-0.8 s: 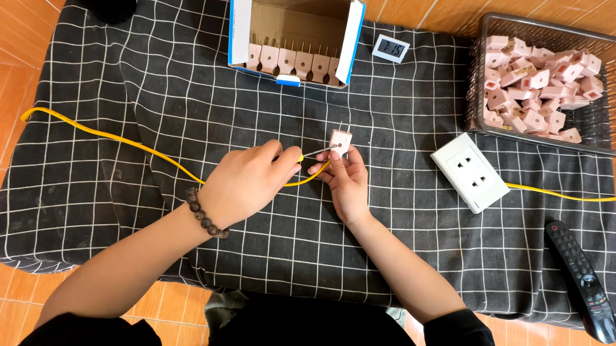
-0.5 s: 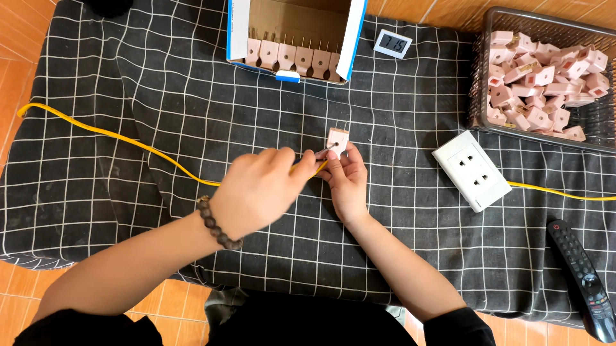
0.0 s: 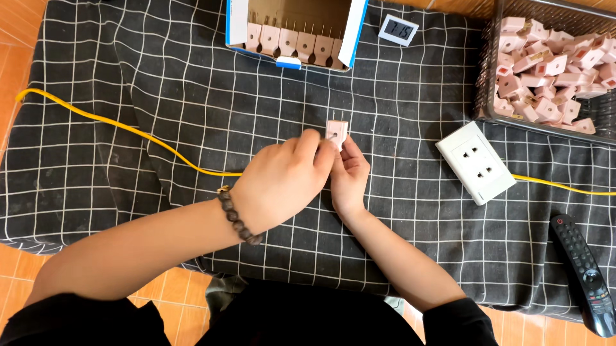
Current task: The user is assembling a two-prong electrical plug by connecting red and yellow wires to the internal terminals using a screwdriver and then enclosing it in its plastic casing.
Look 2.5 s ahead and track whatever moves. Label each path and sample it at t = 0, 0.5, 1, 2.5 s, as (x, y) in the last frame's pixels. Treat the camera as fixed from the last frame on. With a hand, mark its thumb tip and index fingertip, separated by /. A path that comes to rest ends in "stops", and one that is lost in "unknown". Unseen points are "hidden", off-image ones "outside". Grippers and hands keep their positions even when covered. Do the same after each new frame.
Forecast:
left hand: (310, 150)/(315, 156) (312, 130)/(303, 140) (317, 131)/(314, 138) (331, 154)/(325, 136)

